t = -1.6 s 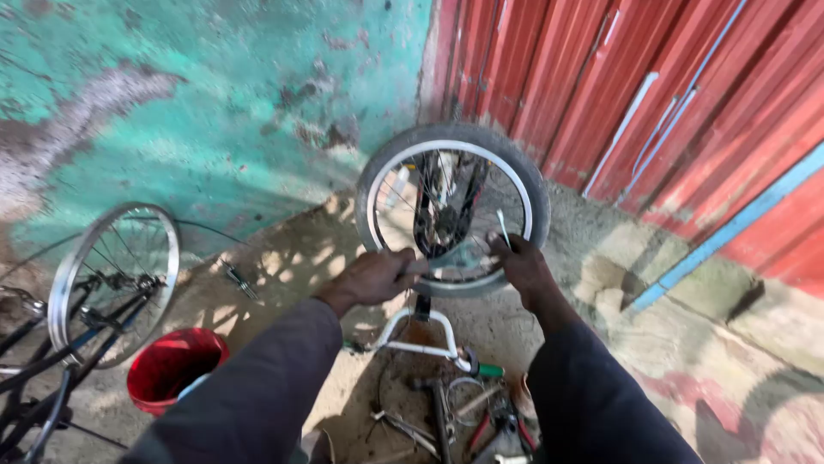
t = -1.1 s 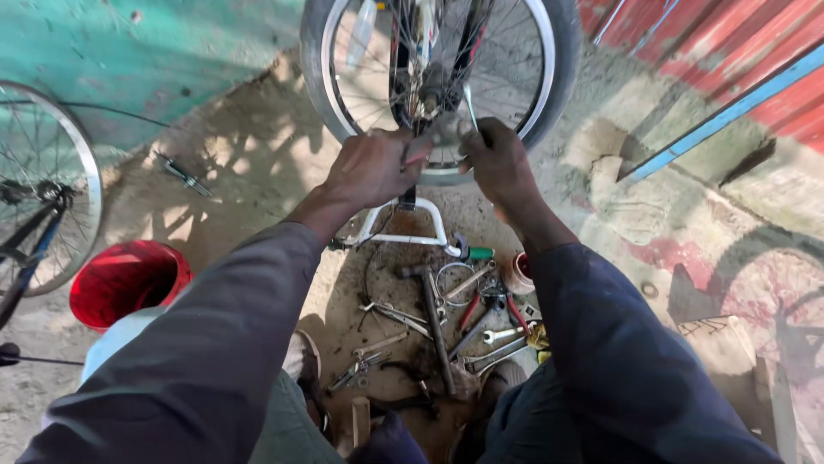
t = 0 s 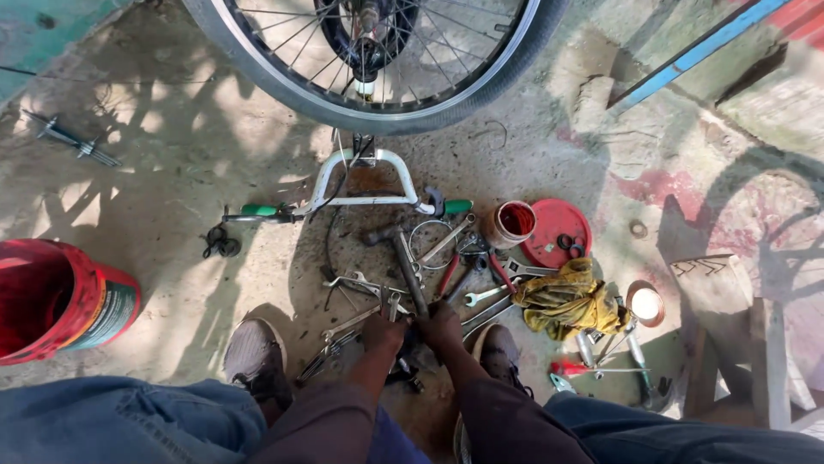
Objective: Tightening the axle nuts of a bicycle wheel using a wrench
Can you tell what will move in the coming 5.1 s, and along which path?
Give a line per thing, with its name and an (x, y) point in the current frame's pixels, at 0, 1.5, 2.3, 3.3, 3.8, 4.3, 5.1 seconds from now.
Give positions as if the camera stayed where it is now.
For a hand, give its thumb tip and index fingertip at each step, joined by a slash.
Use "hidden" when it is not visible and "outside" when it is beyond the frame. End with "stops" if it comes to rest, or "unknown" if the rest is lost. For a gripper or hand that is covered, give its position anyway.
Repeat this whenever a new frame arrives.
silver combination wrench: hidden hidden hidden (381, 275) (457, 130) outside outside
flat rusty cone spanner: (388, 312) hidden hidden (358, 271) (321, 190) (259, 27) outside
small thin metal wrench: hidden (325, 285) (338, 273) (340, 282) hidden hidden outside
dirty yellow rag: (568, 299) (652, 287) (592, 276) (605, 253) stops
left hand: (410, 310)/(386, 314) (339, 303)/(341, 297) (348, 283)/(346, 294) (392, 282)/(377, 283) (340, 183)/(296, 213) (261, 69)/(264, 54) (298, 23)/(305, 11)
right hand: (408, 316)/(428, 313) outside (594, 281)/(580, 282) (387, 293)/(391, 290) (454, 141)/(452, 166) outside outside

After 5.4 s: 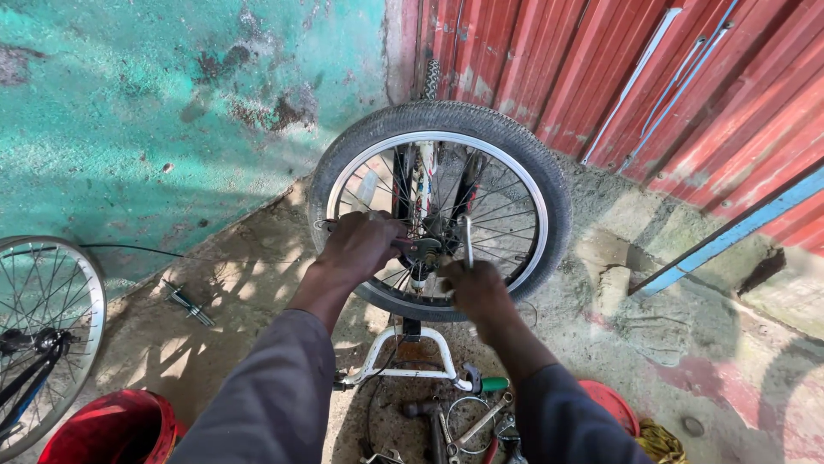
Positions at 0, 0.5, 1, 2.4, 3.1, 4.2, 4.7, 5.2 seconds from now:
silver combination wrench: (467, 250) (448, 245) (444, 248) (483, 224) (490, 232) (526, 253) (516, 253) (489, 267)
flat rusty cone spanner: (408, 246) (409, 257) (411, 261) (392, 453) stops
small thin metal wrench: (337, 226) hidden hidden (417, 276) (407, 285) hidden hidden hidden
bicycle wheel with black tyre: (439, 213) (439, 212) (438, 209) (434, 214) (426, 233) (435, 243) stops
left hand: (395, 257)/(395, 247) (397, 274)/(400, 263) (398, 279)/(397, 278) (429, 253)/(440, 274) (421, 255)/(426, 278) (424, 261)/(420, 274) (431, 267)/(415, 268) (420, 266)/(416, 293)
right hand: (450, 260)/(441, 277) (422, 261)/(426, 271) (422, 255)/(414, 269) (461, 232)/(450, 243) (471, 238)/(463, 250) (504, 263)/(497, 275) (496, 261)/(492, 283) (489, 279)/(492, 276)

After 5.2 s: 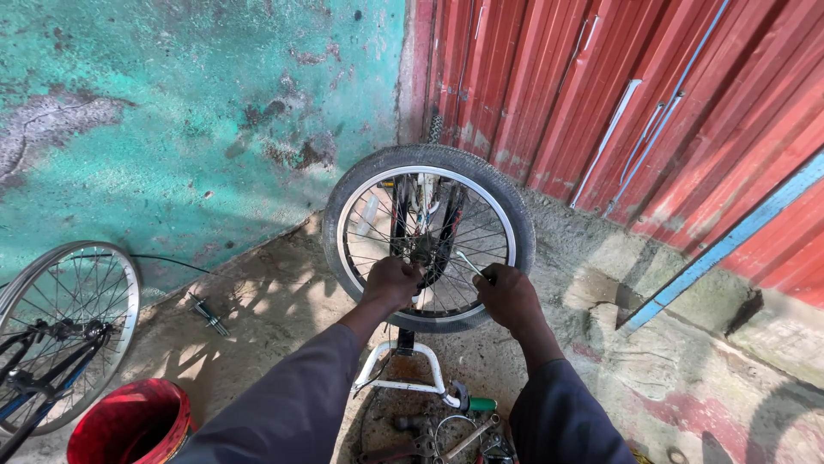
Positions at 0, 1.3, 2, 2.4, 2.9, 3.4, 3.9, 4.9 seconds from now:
silver combination wrench: (476, 271) (443, 264) (449, 255) (459, 262) (463, 262) (466, 265) (458, 269) (458, 269)
left hand: (420, 269)/(416, 292) (431, 263)/(430, 251) (424, 250)/(408, 244) (429, 281)/(420, 263) (441, 286)/(415, 277) (439, 273)/(417, 264) (432, 277)/(425, 262) (430, 273)/(414, 251)
right hand: (476, 279)/(479, 279) (426, 259)/(426, 261) (443, 258)/(453, 256) (459, 267)/(465, 268) (466, 269)/(470, 269) (467, 271)/(469, 273) (461, 276)/(464, 276) (460, 277)/(464, 277)

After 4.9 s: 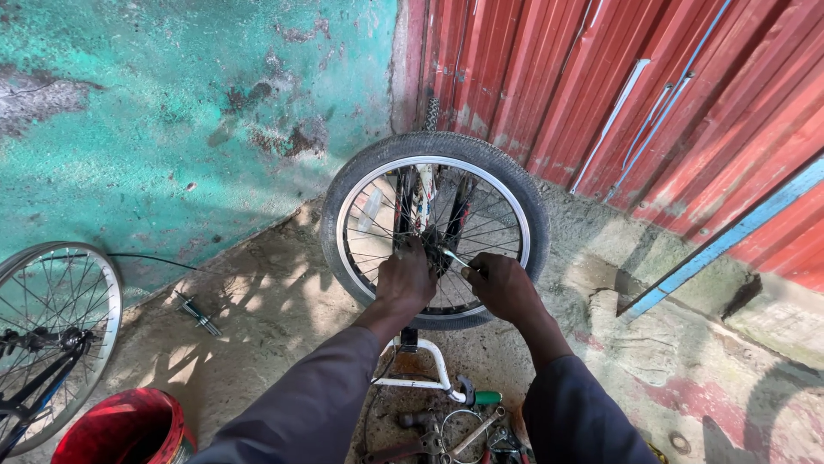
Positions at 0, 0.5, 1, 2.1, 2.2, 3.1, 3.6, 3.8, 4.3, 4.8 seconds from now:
silver combination wrench: (463, 264) (467, 265) (470, 266) (466, 253) (465, 238) (467, 264) (478, 261) (468, 262) (452, 268) (452, 276)
bicycle wheel with black tyre: (435, 232) (434, 231) (434, 229) (435, 228) (436, 227) (437, 256) (436, 220) stops
left hand: (433, 268)/(415, 245) (437, 266)/(424, 242) (437, 264)/(420, 246) (418, 257)/(420, 258) (418, 257)/(420, 259) (436, 266)/(422, 244) (432, 273)/(418, 275) (416, 268)/(419, 262) (418, 264)/(426, 258) (419, 261)/(430, 259)
right hand: (466, 273)/(469, 273) (469, 272)/(473, 272) (473, 270)/(475, 270) (471, 262)/(464, 262) (468, 252)/(459, 258) (470, 273)/(469, 284) (451, 271)/(450, 273) (443, 275)/(438, 264) (433, 273)/(430, 263) (430, 277)/(429, 265)

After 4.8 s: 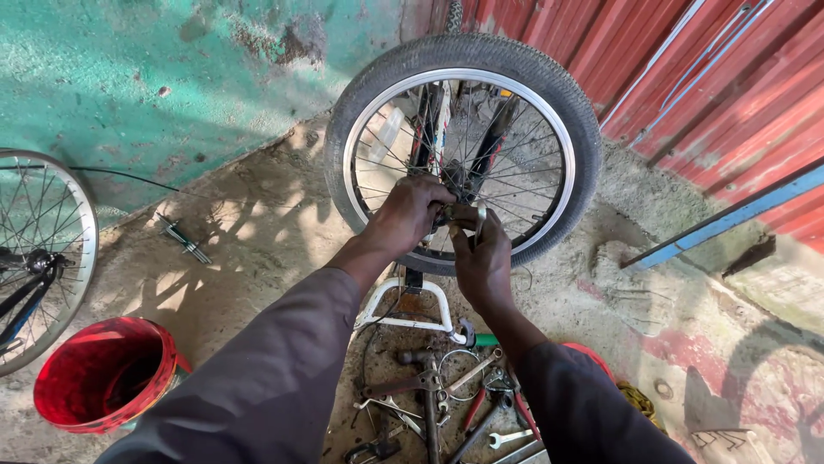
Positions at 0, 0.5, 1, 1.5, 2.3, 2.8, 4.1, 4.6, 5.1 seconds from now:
silver combination wrench: (479, 227) (486, 227) (453, 233) (456, 237) (479, 216) (466, 218) (440, 240) (449, 240) (435, 241)
left hand: (438, 205)/(452, 204) (437, 199)/(447, 194) (428, 195)/(449, 202) (426, 204)/(440, 204) (436, 203)/(452, 202) (428, 198)/(429, 205) (455, 196)/(442, 211) (450, 200)/(448, 208) (450, 197)/(438, 212)
right hand: (454, 227)/(452, 213) (459, 217)/(450, 215) (454, 208)/(433, 212) (447, 201)/(435, 216) (453, 205)/(450, 221) (447, 206)/(438, 223) (450, 205)/(435, 211) (447, 203)/(440, 216) (452, 206)/(434, 211)

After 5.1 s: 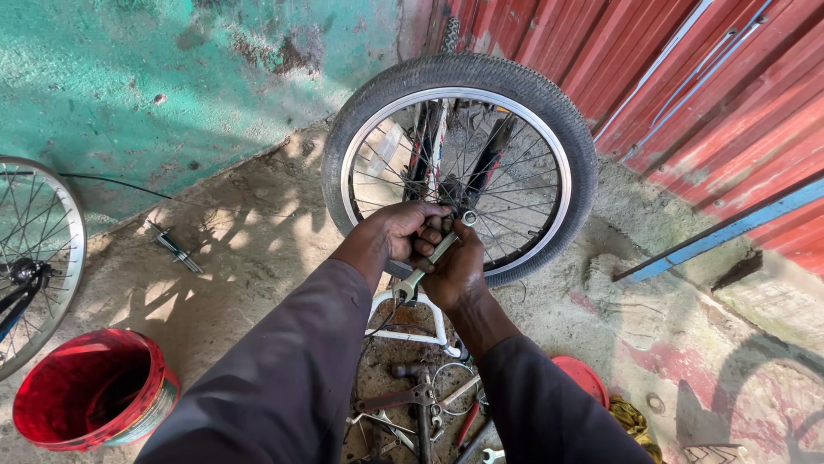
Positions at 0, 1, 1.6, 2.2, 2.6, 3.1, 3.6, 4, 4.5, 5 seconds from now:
silver combination wrench: (436, 254) (443, 259) (441, 259) (437, 252) (451, 252) (459, 242) (476, 218) (476, 217) (474, 220) (466, 219)
right hand: (454, 219)/(436, 224) (451, 221)/(439, 228) (450, 219)/(435, 226) (456, 218)/(437, 222) (450, 215)/(440, 226) (453, 217)/(432, 239) (453, 220)/(455, 211) (459, 223)/(454, 216) (455, 226)/(453, 219) (448, 223)/(453, 208)

